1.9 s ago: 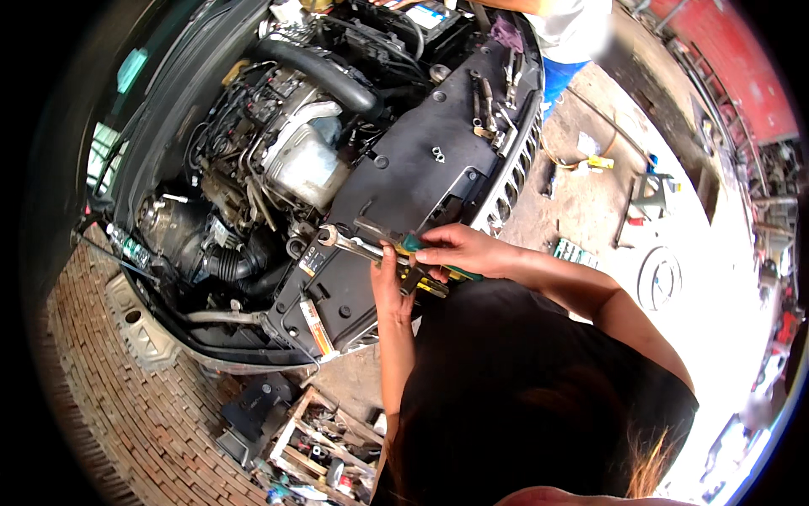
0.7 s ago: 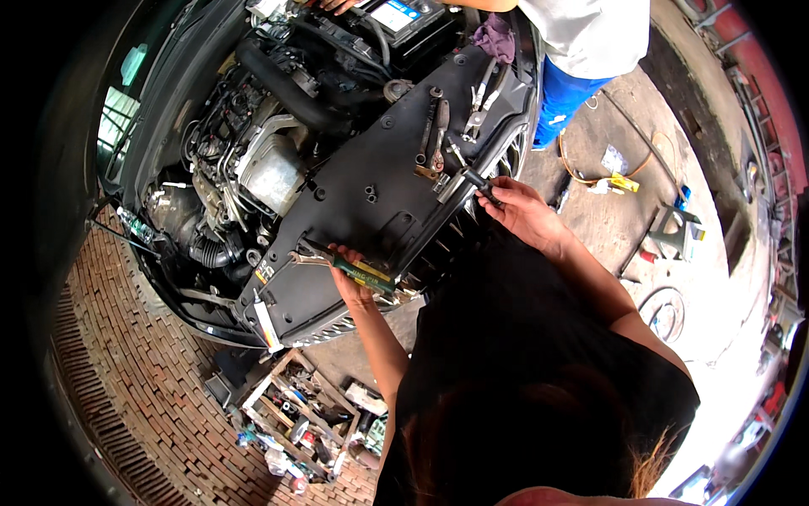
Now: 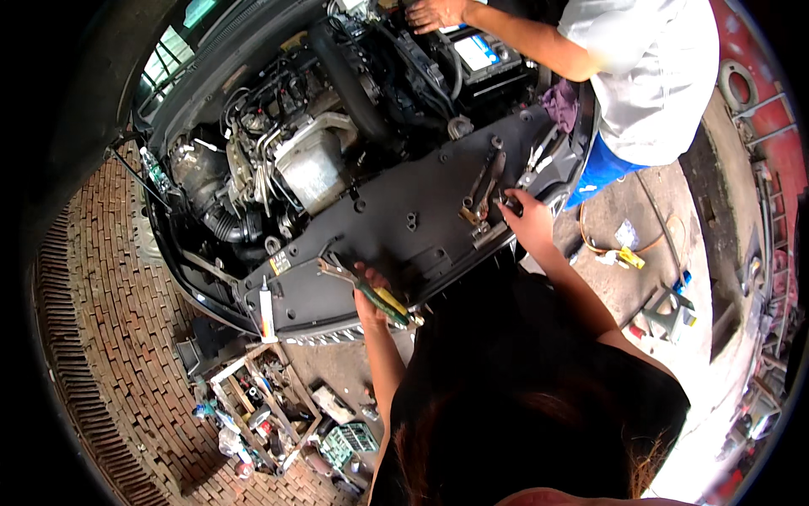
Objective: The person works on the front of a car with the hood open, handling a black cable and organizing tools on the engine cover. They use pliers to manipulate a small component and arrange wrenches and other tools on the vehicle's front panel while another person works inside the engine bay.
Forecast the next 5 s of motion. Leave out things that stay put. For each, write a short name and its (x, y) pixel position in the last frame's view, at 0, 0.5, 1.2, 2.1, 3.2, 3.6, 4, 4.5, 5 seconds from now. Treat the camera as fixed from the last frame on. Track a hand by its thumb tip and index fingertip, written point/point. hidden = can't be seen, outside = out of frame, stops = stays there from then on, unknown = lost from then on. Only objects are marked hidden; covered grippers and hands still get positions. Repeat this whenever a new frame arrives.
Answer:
short black cylindrical tool: (511, 204) (507, 204) (511, 199) (455, 237) (450, 240) (450, 242) (454, 234) (453, 239) (525, 188)
right hand: (503, 207)/(510, 194) (501, 208)/(510, 196) (506, 203)/(516, 191) (453, 241)/(460, 230) (449, 249)/(459, 236) (450, 251)/(459, 237) (454, 240)/(465, 229) (452, 247)/(463, 233) (509, 188)/(518, 184)

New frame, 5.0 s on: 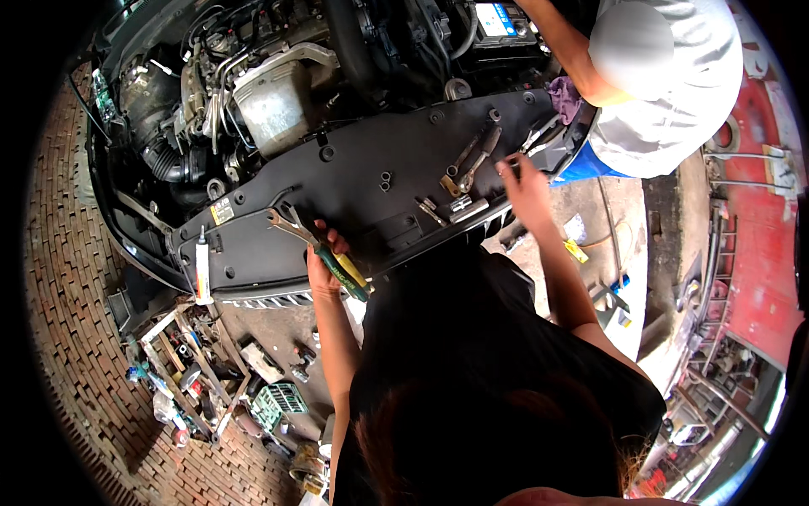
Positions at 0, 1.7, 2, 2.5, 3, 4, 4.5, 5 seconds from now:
short black cylindrical tool: (514, 170) (501, 185) (501, 200) (504, 200) (507, 202) (500, 204) (507, 195) (553, 171)
right hand: (499, 166)/(507, 164) (487, 185)/(493, 181) (484, 202)/(496, 200) (484, 203)/(490, 203) (489, 205)/(496, 206) (485, 199)/(495, 200) (491, 188)/(498, 194) (538, 159)/(539, 172)

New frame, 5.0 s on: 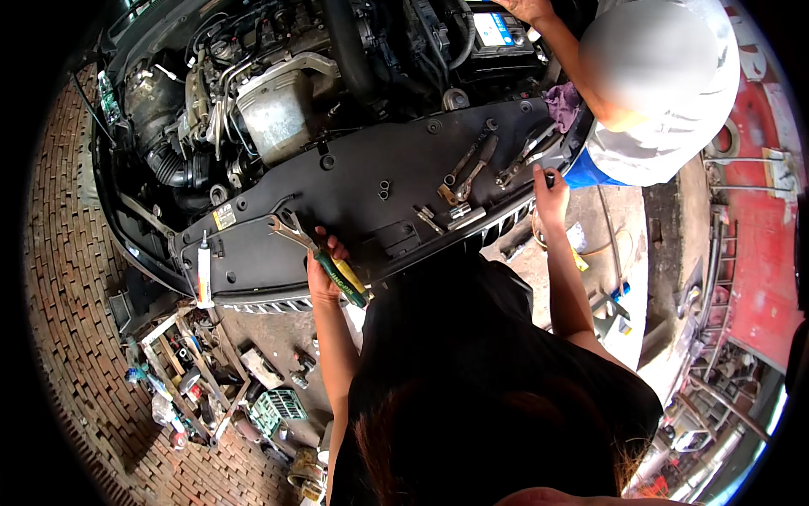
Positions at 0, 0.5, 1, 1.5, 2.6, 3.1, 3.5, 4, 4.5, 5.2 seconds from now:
short black cylindrical tool: (550, 180) (539, 176) (521, 181) (520, 181) (522, 181) (518, 185) (518, 185) (518, 184) (525, 183) (536, 159)
right hand: (536, 167)/(537, 180) (526, 159)/(523, 175) (527, 162)/(513, 180) (526, 162)/(513, 180) (527, 160)/(517, 177) (522, 167)/(511, 181) (523, 166)/(511, 182) (522, 165)/(512, 181) (533, 159)/(520, 179) (533, 167)/(531, 138)

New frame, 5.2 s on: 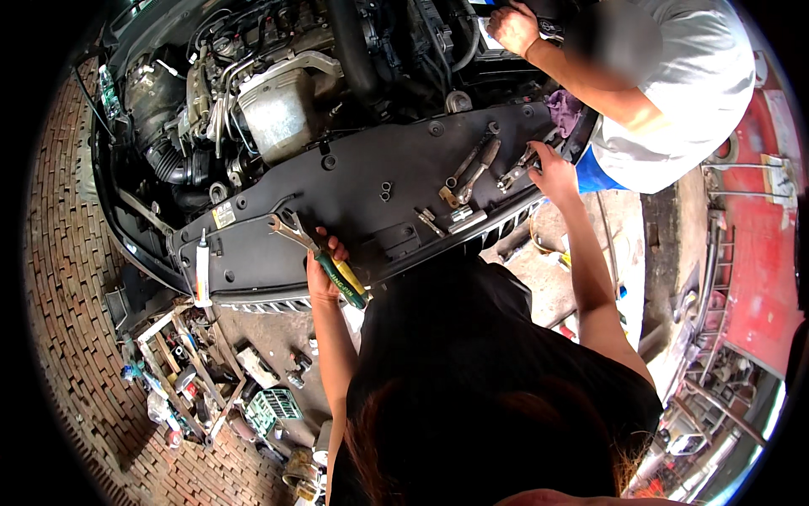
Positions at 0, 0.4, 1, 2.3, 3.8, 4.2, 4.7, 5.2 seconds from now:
short black cylindrical tool: (537, 163) (540, 164) (530, 172) (533, 167) (525, 187) stops
metal pliers: (522, 164) (521, 166) (508, 176) (497, 180) stops
right hand: (534, 171)/(533, 142) (539, 170)/(533, 141) (532, 179)/(519, 155) (521, 171)/(515, 153) (542, 167)/(525, 170) stops

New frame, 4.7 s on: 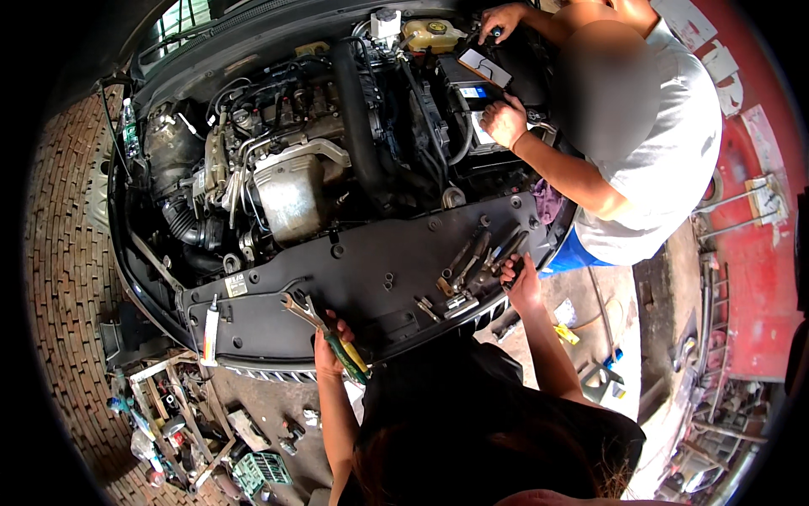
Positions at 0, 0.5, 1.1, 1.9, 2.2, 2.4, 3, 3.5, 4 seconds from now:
short black cylindrical tool: (514, 272) (514, 273) (514, 271) (498, 250) (466, 248) (461, 258) hidden hidden hidden
dark ring wrench: (465, 248) (465, 248) (465, 248) (465, 248) (465, 248) (463, 245) (456, 234) (450, 223) (354, 285)
right hand: (527, 253)/(514, 259) (527, 253)/(514, 259) (528, 251)/(514, 258) (478, 250)/(482, 249) (459, 253)/(459, 244) (465, 259)/(459, 252) (472, 257)/(462, 249) (460, 260)/(458, 247) (379, 318)/(381, 317)

